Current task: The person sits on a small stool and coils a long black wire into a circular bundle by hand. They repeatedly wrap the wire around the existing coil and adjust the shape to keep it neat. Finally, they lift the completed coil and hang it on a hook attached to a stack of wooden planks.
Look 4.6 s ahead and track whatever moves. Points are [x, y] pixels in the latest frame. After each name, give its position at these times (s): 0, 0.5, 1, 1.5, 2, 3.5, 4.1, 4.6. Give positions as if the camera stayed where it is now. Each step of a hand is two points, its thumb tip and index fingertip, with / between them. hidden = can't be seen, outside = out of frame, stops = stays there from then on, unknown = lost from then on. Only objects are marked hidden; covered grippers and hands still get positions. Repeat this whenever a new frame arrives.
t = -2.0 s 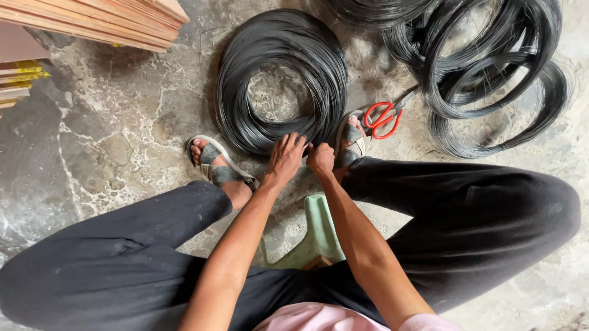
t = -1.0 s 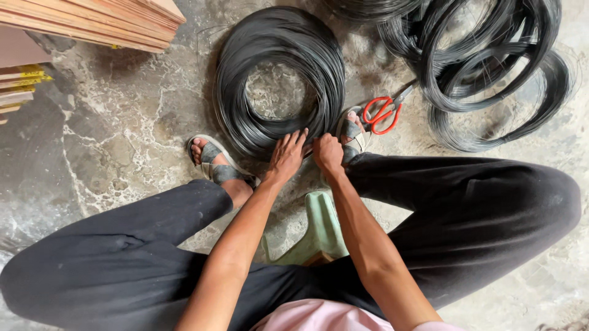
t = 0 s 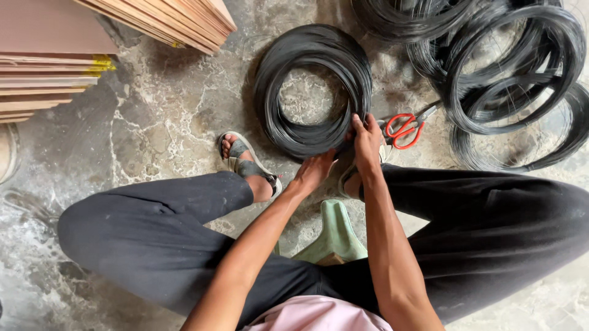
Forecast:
small coil of black wire: [318, 90] [314, 99] [263, 121] [252, 130] [226, 136] [228, 148] [220, 164] [218, 156]
left hand: [334, 162]/[335, 154] [324, 161]/[325, 155] [304, 167]/[305, 156] [267, 149]/[272, 144] [236, 155]/[241, 149] [213, 166]/[220, 145] [227, 163]/[237, 152] [242, 166]/[258, 157]
right hand: [354, 116]/[353, 120] [331, 99]/[325, 94] [264, 125]/[265, 125] [309, 122]/[354, 101] [316, 115]/[318, 122] [221, 171]/[226, 172] [237, 203]/[247, 204] [349, 121]/[366, 114]

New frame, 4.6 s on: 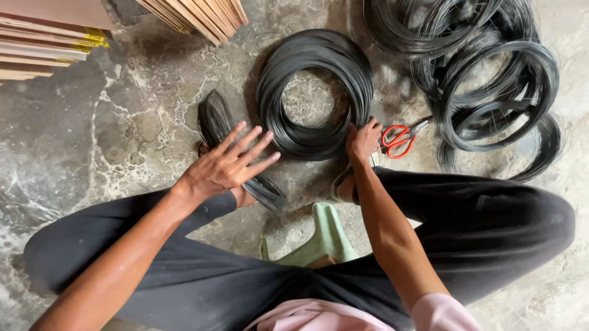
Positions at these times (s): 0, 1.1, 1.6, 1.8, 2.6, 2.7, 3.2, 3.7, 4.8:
small coil of black wire: [236, 149] [247, 136] [242, 143] [238, 139] [234, 134] [234, 133] [230, 138] [244, 154] [257, 151]
left hand: [259, 161]/[278, 153] [252, 152]/[263, 148] [250, 147]/[259, 142] [244, 147]/[251, 144] [238, 147]/[237, 150] [238, 146]/[237, 150] [236, 150]/[233, 156] [254, 161]/[270, 145] [267, 154]/[272, 151]
right hand: [351, 126]/[368, 121] [354, 128]/[364, 125] [330, 124]/[345, 123] [340, 124]/[350, 121] [318, 120]/[332, 110] [327, 117]/[335, 110] [327, 117]/[332, 118] [263, 157]/[266, 156] [346, 118]/[362, 111]

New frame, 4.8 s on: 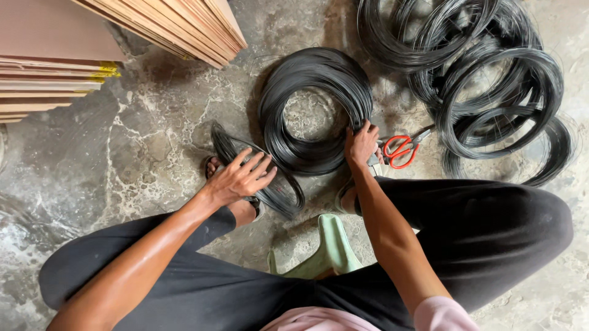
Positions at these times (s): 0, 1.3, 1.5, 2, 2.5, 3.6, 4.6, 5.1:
small coil of black wire: [258, 170] [254, 174] [251, 181] [251, 172] [253, 172] [258, 168] [250, 171] [247, 174]
left hand: [268, 172]/[273, 169] [254, 187]/[257, 187] [244, 198]/[252, 200] [254, 177]/[257, 179] [252, 173]/[259, 167] [262, 179]/[262, 179] [240, 192]/[240, 191] [235, 202]/[232, 209]
right hand: [349, 129]/[364, 122] [368, 102]/[366, 104] [371, 103]/[370, 104] [323, 124]/[323, 121] [256, 190]/[257, 183] [362, 118]/[376, 117] [361, 123]/[367, 122] [369, 120]/[371, 120]

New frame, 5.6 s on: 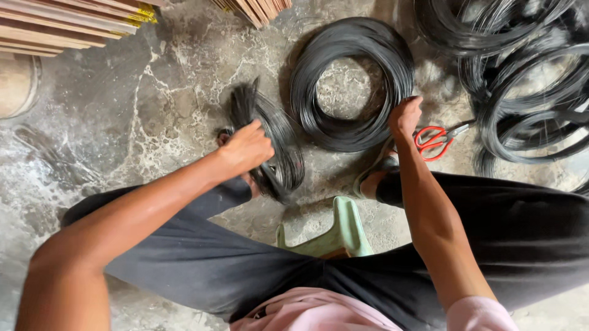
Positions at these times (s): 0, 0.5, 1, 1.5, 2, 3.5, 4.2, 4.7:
small coil of black wire: [267, 143] [283, 135] [281, 140] [280, 142] [281, 135] [281, 132] [255, 157] [237, 154]
left hand: [261, 148]/[257, 155] [283, 142]/[280, 145] [279, 140]/[295, 137] [287, 149]/[285, 146] [283, 139]/[288, 133] [281, 138]/[295, 131] [248, 158]/[244, 158] [230, 153]/[227, 162]
right hand: [408, 100]/[409, 100] [412, 99]/[408, 102] [313, 132]/[318, 128] [295, 164]/[297, 157] [382, 107]/[401, 100] [304, 140]/[310, 141] [354, 130]/[392, 127] [347, 128]/[365, 136]

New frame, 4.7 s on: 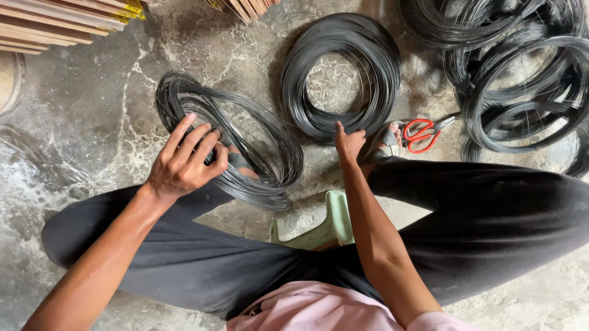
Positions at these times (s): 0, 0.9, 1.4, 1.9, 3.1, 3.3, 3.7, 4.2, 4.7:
small coil of black wire: [230, 141] [241, 140] [250, 143] [255, 128] [243, 146] [248, 141] [243, 129] [253, 144] [248, 139]
left hand: [223, 139]/[220, 149] [233, 140]/[233, 149] [241, 142]/[240, 148] [252, 138]/[255, 135] [244, 139]/[244, 137] [243, 137]/[244, 134] [244, 133]/[246, 129] [241, 139]/[260, 131] [241, 139]/[241, 136]
right hand: [339, 123]/[357, 132] [367, 110]/[379, 111] [373, 99]/[380, 99] [374, 98]/[378, 98] [269, 148]/[272, 138] [338, 105]/[384, 99] [356, 102]/[358, 98] [270, 163]/[266, 159] [320, 131]/[338, 121]

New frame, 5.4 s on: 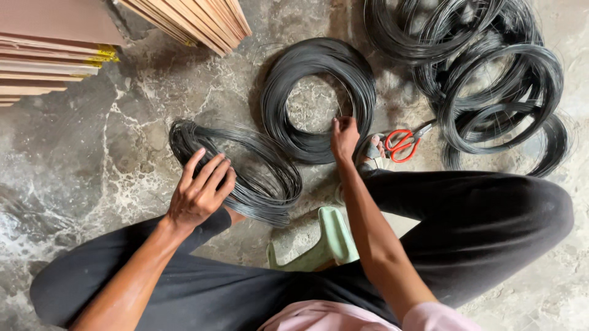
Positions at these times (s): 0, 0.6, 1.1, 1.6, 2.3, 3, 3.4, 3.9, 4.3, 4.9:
small coil of black wire: [236, 171] [244, 148] [248, 170] [236, 175] [243, 161] [248, 169] [241, 174] [238, 168] [243, 157] [241, 169]
left hand: [231, 174]/[231, 172] [241, 156]/[240, 157] [242, 174]/[246, 168] [230, 180]/[233, 174] [239, 169]/[236, 166] [241, 179]/[242, 174] [229, 176]/[243, 167] [231, 177]/[231, 174] [236, 166]/[235, 165] [231, 177]/[240, 169]
right hand: [333, 119]/[340, 120] [353, 114]/[360, 112] [301, 132]/[305, 130] [245, 195]/[241, 189] [342, 118]/[359, 106] [311, 129]/[310, 129] [249, 192]/[243, 184] [319, 130]/[356, 109] [343, 112]/[347, 113] [245, 191]/[243, 187]

